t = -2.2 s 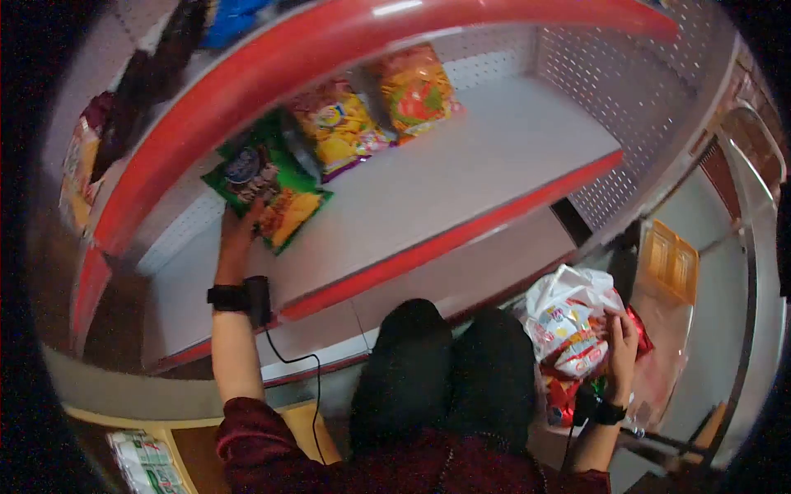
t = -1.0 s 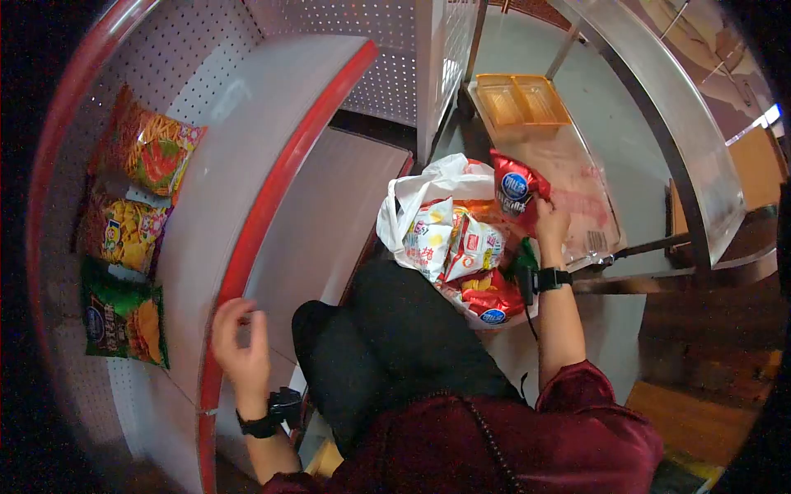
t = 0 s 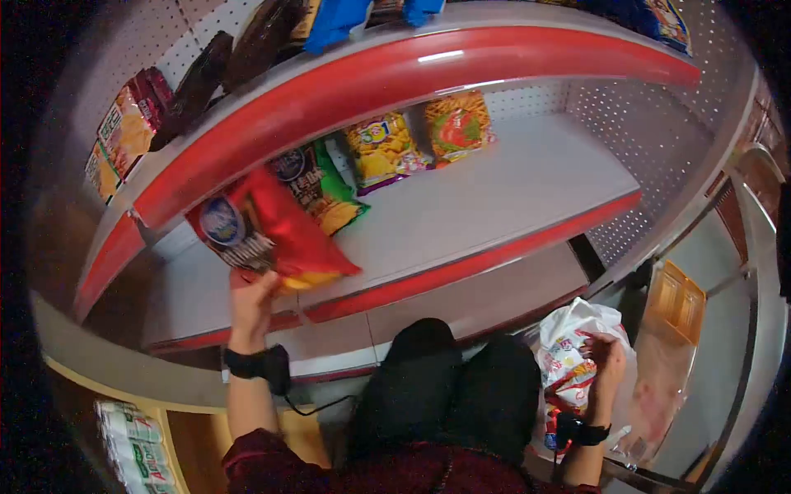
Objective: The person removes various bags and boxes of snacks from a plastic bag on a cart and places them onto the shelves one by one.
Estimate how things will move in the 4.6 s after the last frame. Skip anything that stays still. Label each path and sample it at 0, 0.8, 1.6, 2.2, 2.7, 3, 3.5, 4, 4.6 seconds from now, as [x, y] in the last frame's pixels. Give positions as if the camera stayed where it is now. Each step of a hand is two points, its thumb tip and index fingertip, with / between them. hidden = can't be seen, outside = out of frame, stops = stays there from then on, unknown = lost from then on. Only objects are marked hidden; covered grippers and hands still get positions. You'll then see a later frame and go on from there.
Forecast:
red chip bag: [269, 235] [238, 195] [250, 203] [250, 203] [250, 203] [250, 203] hidden hidden hidden
red chip bag: [555, 426] [555, 426] [560, 422] [589, 377] [405, 285] [229, 235] [240, 222] [245, 209] [245, 209]
left hand: [274, 275]/[262, 252] [237, 220]/[239, 207] [261, 249]/[255, 236] [533, 386]/[552, 339] [394, 344]/[387, 279] [228, 261]/[213, 233] [233, 244]/[222, 224] [203, 229]/[188, 216] [323, 256]/[317, 241]
right hand: [618, 338]/[594, 337] [649, 357]/[630, 354] [559, 422]/[565, 412] [616, 362]/[618, 364] [615, 331]/[609, 329] [608, 334]/[601, 334] [625, 349]/[618, 350] [600, 388]/[606, 387] [584, 409]/[584, 409]

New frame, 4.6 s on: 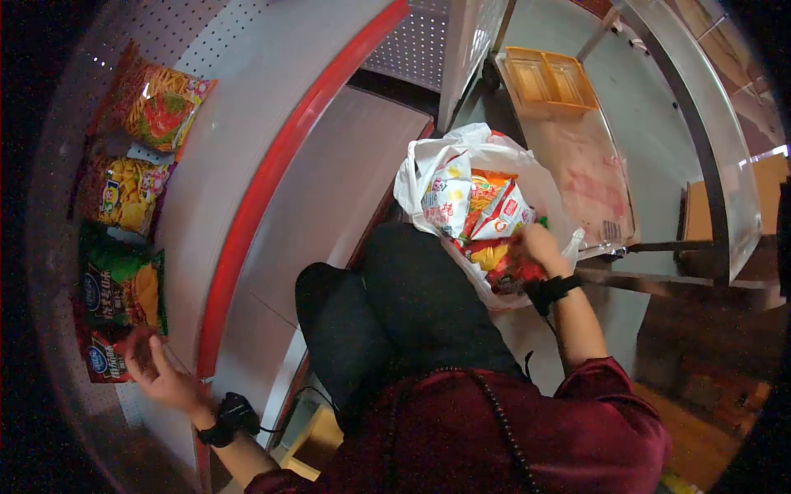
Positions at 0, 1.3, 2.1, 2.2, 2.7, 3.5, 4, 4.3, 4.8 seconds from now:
red chip bag: [501, 262] [343, 253] [125, 392] [130, 385] [144, 376] [139, 382] stops
green chip bag: [541, 225] [541, 225] [541, 225] [541, 225] [541, 225] [533, 256] [535, 254] [561, 230] [395, 237]
left hand: [147, 342]/[136, 335] [304, 276]/[271, 233] [133, 407]/[117, 403] [138, 401]/[120, 395] [140, 402]/[129, 398] [155, 376]/[139, 368] [180, 342]/[163, 330] [196, 323]/[179, 310] [329, 276]/[325, 226]
right hand: [519, 238]/[519, 237] [403, 256]/[389, 197] [448, 174]/[432, 180] [460, 169]/[444, 175] [529, 152]/[516, 163] [545, 236]/[546, 230] [533, 263]/[545, 253] [576, 239]/[586, 229] [484, 236]/[458, 235]

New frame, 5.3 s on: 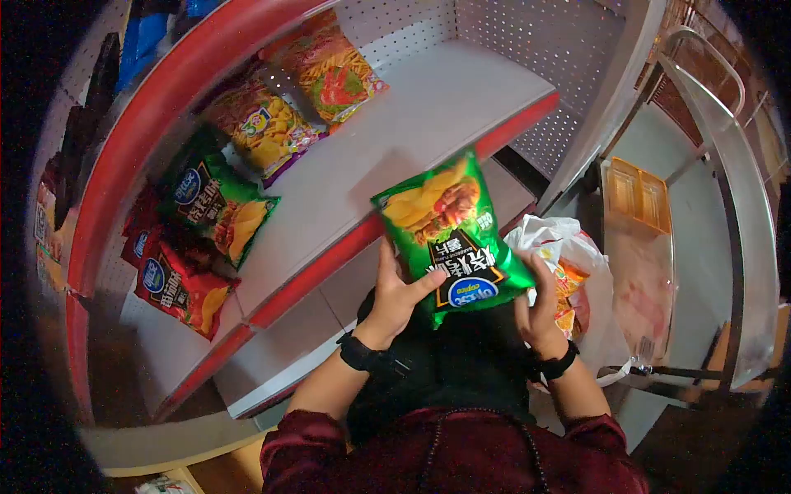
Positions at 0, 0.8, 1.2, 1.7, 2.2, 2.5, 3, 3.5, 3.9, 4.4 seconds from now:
green chip bag: [451, 237] [448, 312] [438, 318] [219, 232] [214, 235] [229, 229] [223, 236] stops
white snack bag: [561, 318] [561, 318] [561, 318] [561, 318] [561, 318] [561, 318] [567, 321] [579, 305] [538, 254] [474, 267]
left hand: [445, 272]/[407, 222] [448, 330]/[445, 244] [458, 337]/[446, 266] [228, 255]/[186, 236] [216, 255]/[164, 247] [283, 252]/[280, 225] [289, 257]/[285, 236] [329, 264]/[330, 248] [444, 294]/[438, 249] [448, 314]/[438, 256]
right hand: [515, 293]/[531, 259] [518, 299]/[515, 287] [491, 303]/[486, 293] [541, 277]/[537, 271] [540, 278]/[537, 274] [596, 255]/[593, 254] [562, 316]/[567, 319] [604, 282]/[604, 289] [587, 238]/[577, 233] [514, 261]/[520, 240]

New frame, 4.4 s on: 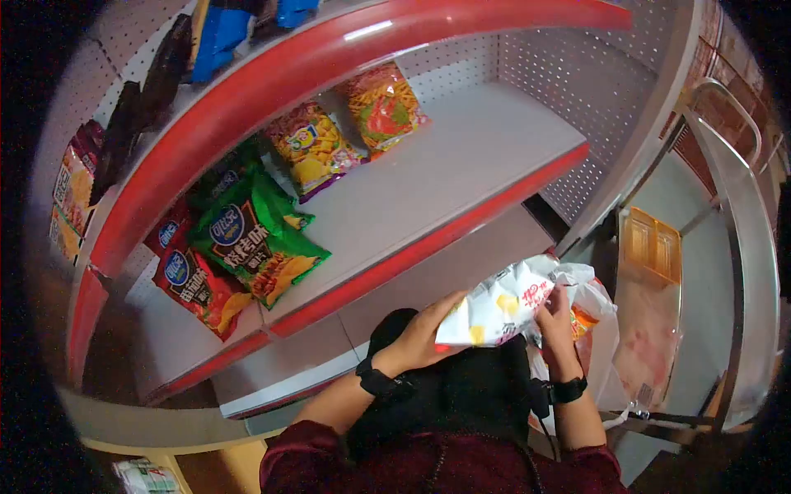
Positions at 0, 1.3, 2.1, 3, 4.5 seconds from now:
white snack bag: [497, 305] [490, 288] [157, 342] [157, 267] hidden
orange shrimp stick bag: [581, 321] [581, 321] [581, 321] [581, 321] [631, 297]
left hand: [468, 346]/[466, 292] [467, 336]/[444, 274] [156, 369]/[152, 353] [165, 282]/[162, 276] [293, 309]/[282, 288]
right hand: [533, 303]/[539, 283] [489, 335]/[505, 304] [508, 309]/[501, 308] [580, 313]/[571, 312] [634, 333]/[634, 333]

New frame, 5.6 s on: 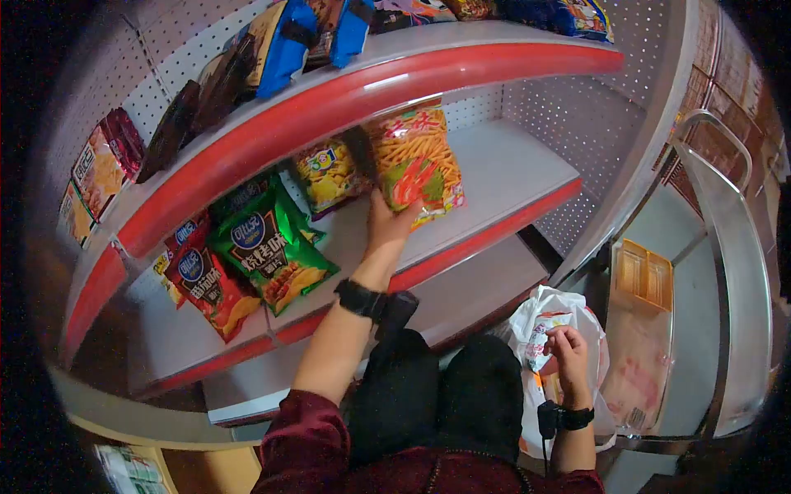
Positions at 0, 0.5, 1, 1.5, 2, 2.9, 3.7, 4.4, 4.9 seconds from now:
white snack bag: [541, 340] [541, 340] [541, 340] [562, 340] [555, 331] [501, 300] [342, 339] [156, 304] [173, 296]
left hand: [419, 200]/[392, 185] [410, 194]/[394, 173] [509, 309]/[518, 296] [494, 322]/[500, 314] [502, 342]/[510, 299] [464, 316]/[432, 269] [329, 372]/[313, 326] [155, 315]/[151, 307] [147, 308]/[142, 302]
right hand: [556, 332]/[549, 335] [580, 355]/[579, 357] [530, 387]/[530, 382] [556, 359]/[566, 345] [588, 359]/[597, 325] [525, 334]/[547, 295] [500, 344]/[499, 324] [504, 332]/[498, 324] [561, 330]/[556, 329]

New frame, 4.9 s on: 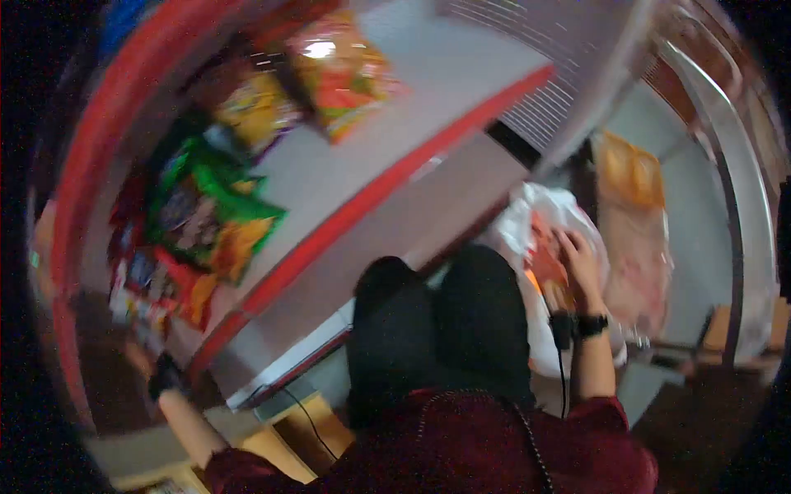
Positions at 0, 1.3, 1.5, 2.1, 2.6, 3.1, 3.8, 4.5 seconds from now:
red snack box: [549, 266] [538, 236] [537, 233] [614, 256] [648, 202] [558, 144] [531, 72] [557, 78]
left hand: [131, 330]/[126, 326] [274, 285]/[250, 265] [284, 286]/[258, 266] [443, 243]/[436, 207] [489, 239]/[488, 205] [485, 187]/[470, 143] [461, 143]/[413, 95] [498, 163]/[441, 112]
right hand: [560, 238]/[554, 236] [523, 257]/[525, 226] [520, 260]/[526, 224] [621, 276]/[645, 216] [689, 236]/[704, 208] [640, 165]/[617, 130] [605, 156]/[610, 82] [618, 114]/[638, 73]

